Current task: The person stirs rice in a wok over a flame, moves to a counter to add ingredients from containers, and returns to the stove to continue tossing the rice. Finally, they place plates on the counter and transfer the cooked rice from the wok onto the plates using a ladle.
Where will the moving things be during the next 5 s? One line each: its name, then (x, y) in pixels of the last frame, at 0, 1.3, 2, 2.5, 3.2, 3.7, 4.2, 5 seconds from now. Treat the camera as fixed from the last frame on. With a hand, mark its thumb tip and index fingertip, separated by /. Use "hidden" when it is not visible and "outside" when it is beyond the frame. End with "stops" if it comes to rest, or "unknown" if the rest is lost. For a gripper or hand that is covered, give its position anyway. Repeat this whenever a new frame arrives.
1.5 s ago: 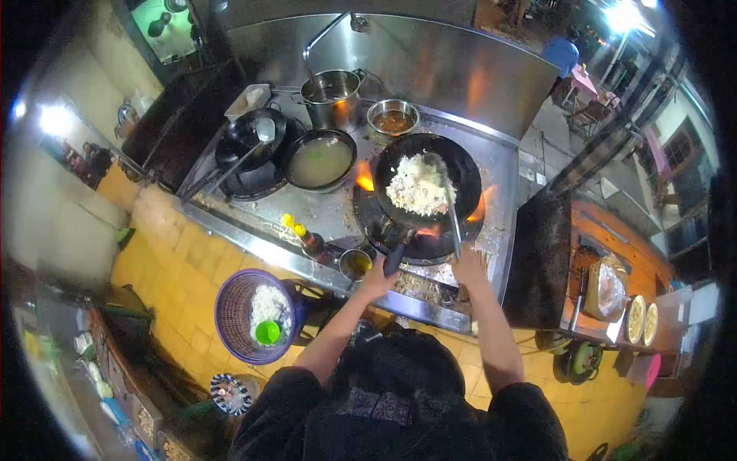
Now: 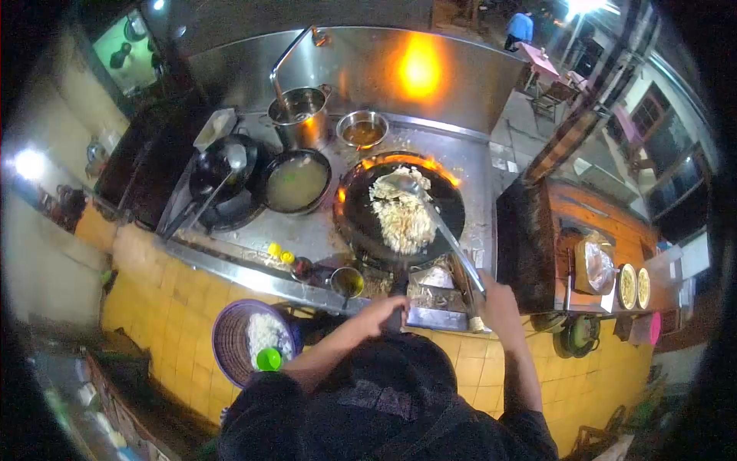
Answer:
black wok with handle: (403, 213) (404, 204) (401, 194) (401, 188) (403, 211) (402, 196) (404, 191) (405, 189)
long steel ladle: (438, 224) (425, 246) (437, 199) (417, 231) (432, 253) (426, 199) (429, 206) (422, 226)
left hand: (407, 299)/(407, 303) (408, 287)/(406, 295) (393, 278)/(391, 280) (396, 271)/(395, 277) (405, 280)/(400, 288) (396, 276)/(396, 277) (397, 273)/(396, 273) (400, 269)/(398, 271)
right hand: (477, 291)/(480, 270) (469, 295)/(467, 276) (450, 270)/(450, 268) (433, 273)/(436, 271) (465, 289)/(464, 269) (447, 271)/(452, 260) (440, 261)/(449, 262) (443, 264)/(453, 261)

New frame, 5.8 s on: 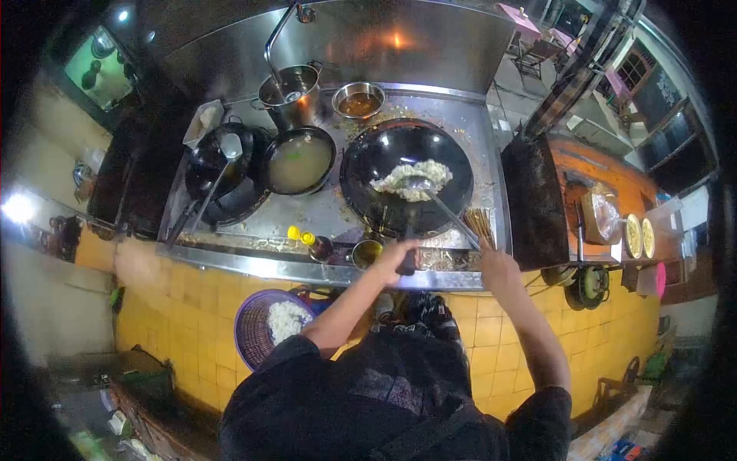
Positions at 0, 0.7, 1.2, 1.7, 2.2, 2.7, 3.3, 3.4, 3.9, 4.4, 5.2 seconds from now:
black wok with handle: (409, 177) (410, 159) (409, 162) (409, 162) hidden hidden hidden hidden hidden hidden hidden
long steel ladle: (447, 212) (447, 183) (434, 215) (532, 295) (548, 433) outside outside stops
left hand: (423, 250)/(421, 258) (414, 244)/(409, 242) (412, 289)/(414, 293) (511, 350)/(506, 349) (517, 437)/(517, 433) outside outside stops
right hand: (489, 260)/(485, 239) (470, 244)/(476, 218) (449, 248)/(447, 253) (511, 365)/(518, 349) outside outside outside outside outside outside outside

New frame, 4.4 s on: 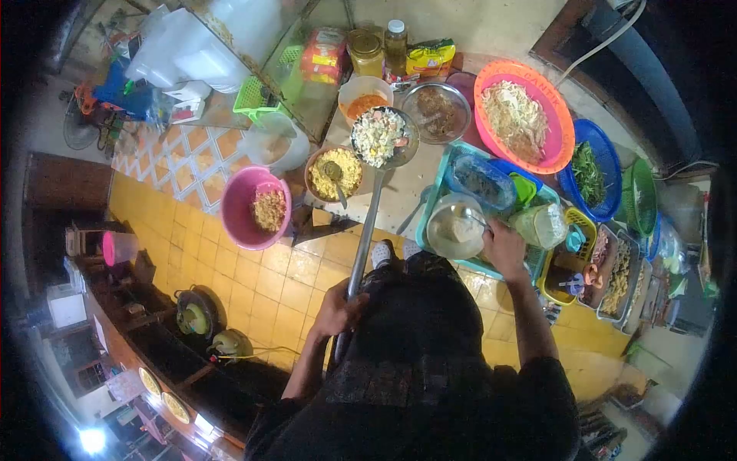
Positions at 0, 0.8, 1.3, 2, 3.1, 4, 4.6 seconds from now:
long steel ladle: (370, 219) (368, 226) (371, 229) (375, 229) (381, 230) (395, 240) (391, 239)
small metal seasoning spoon: (476, 218) (472, 220) (470, 223) (466, 217) (460, 234) (474, 200) (460, 235)
left hand: (365, 296)/(364, 288) (365, 304)/(363, 295) (369, 306)/(365, 302) (372, 305)/(368, 301) (374, 308)/(369, 301) (373, 321)/(370, 310) (376, 315)/(373, 306)
right hand: (488, 232)/(492, 229) (482, 231)/(482, 226) (481, 234)/(482, 235) (473, 227)/(468, 221) (471, 239)/(466, 233) (493, 206)/(492, 205) (475, 238)/(472, 238)

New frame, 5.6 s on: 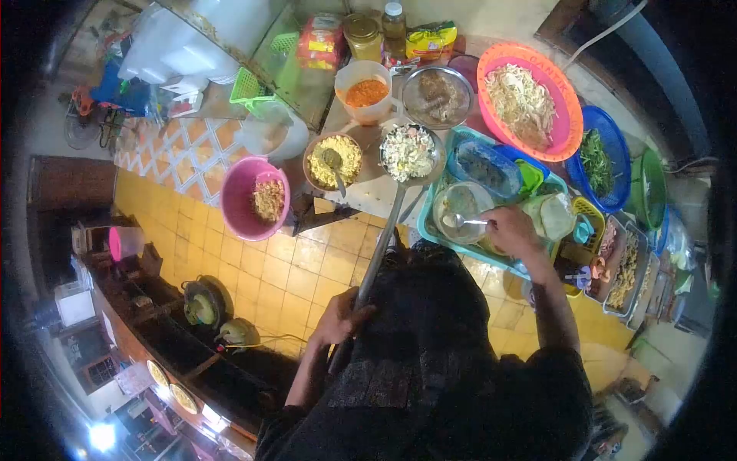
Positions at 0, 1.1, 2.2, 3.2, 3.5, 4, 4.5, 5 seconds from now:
long steel ladle: (389, 228) (466, 212) (538, 260) (553, 269) (529, 305) (509, 339) (521, 332) (537, 327)
sauce bottle with orange cap: (597, 271) (597, 271) (597, 271) (633, 246) (617, 260) (591, 276) (605, 258) (618, 256)
left hand: (373, 308)/(369, 300) (415, 290)/(409, 281) (477, 304)/(466, 293) (501, 335)/(494, 325) (477, 371)/(477, 357) (467, 399)/(466, 388) (479, 396)/(481, 376) (491, 387)/(493, 370)
right hand: (492, 225)/(485, 219) (576, 268)/(594, 281) (575, 265)/(594, 264) (628, 263)/(644, 225) (621, 279)/(614, 248) (602, 293)/(589, 271) (611, 276)/(595, 241) (618, 276)/(614, 258)

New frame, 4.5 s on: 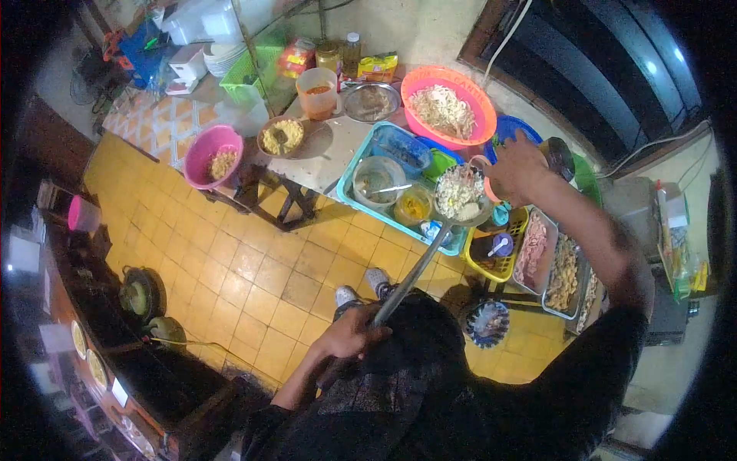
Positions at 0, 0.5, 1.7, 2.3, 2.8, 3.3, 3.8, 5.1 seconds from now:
long steel ladle: (427, 256) (447, 258) (476, 229) (284, 421) outside outside outside outside
sauce bottle with orange cap: (508, 186) (526, 191) (531, 222) hidden hidden hidden hidden hidden
left hand: (388, 335)/(389, 317) (402, 326)/(404, 313) (466, 300)/(457, 289) (347, 445)/(346, 439) outside outside outside outside
right hand: (517, 196)/(489, 166) (530, 206)/(521, 191) (520, 232)/(539, 208) (413, 314)/(415, 305) outside outside outside outside

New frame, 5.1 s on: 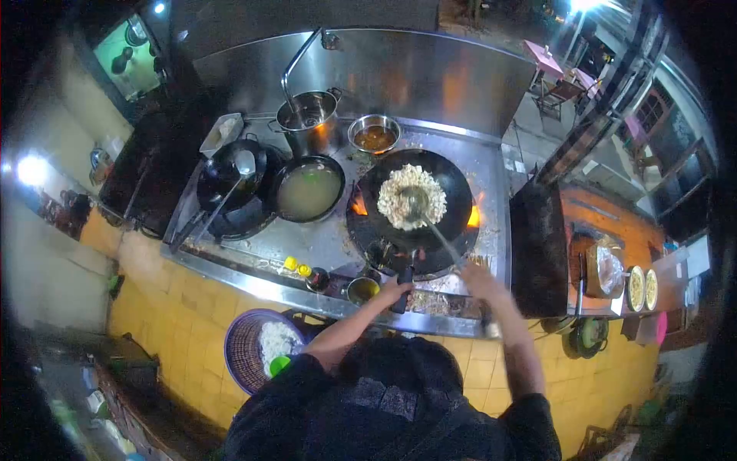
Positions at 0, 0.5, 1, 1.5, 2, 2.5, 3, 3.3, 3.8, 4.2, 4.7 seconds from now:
black wok with handle: (413, 202) (415, 226) (415, 218) (416, 200) (418, 197) (417, 224) (419, 230) (417, 199) (418, 200) (413, 218) (416, 234)
long steel ladle: (440, 237) (439, 246) (449, 255) (445, 238) (450, 223) (441, 258) (462, 240) (458, 234) (438, 227) (445, 261) (466, 241)
left hand: (412, 285)/(411, 288) (435, 278)/(434, 287) (420, 289)/(418, 300) (413, 285)/(411, 288) (421, 282)/(419, 287) (430, 301)/(429, 309) (425, 318)/(422, 326) (412, 281)/(410, 283) (419, 277)/(421, 281) (423, 289)/(425, 298) (427, 318)/(425, 327)
right hand: (469, 274)/(470, 274) (492, 291)/(490, 271) (492, 307)/(488, 286) (474, 273)/(476, 267) (468, 264)/(469, 255) (497, 308)/(487, 287) (500, 292)/(497, 283) (479, 261)/(481, 258) (468, 267)/(470, 258) (501, 303)/(490, 281) (503, 290)/(498, 271)

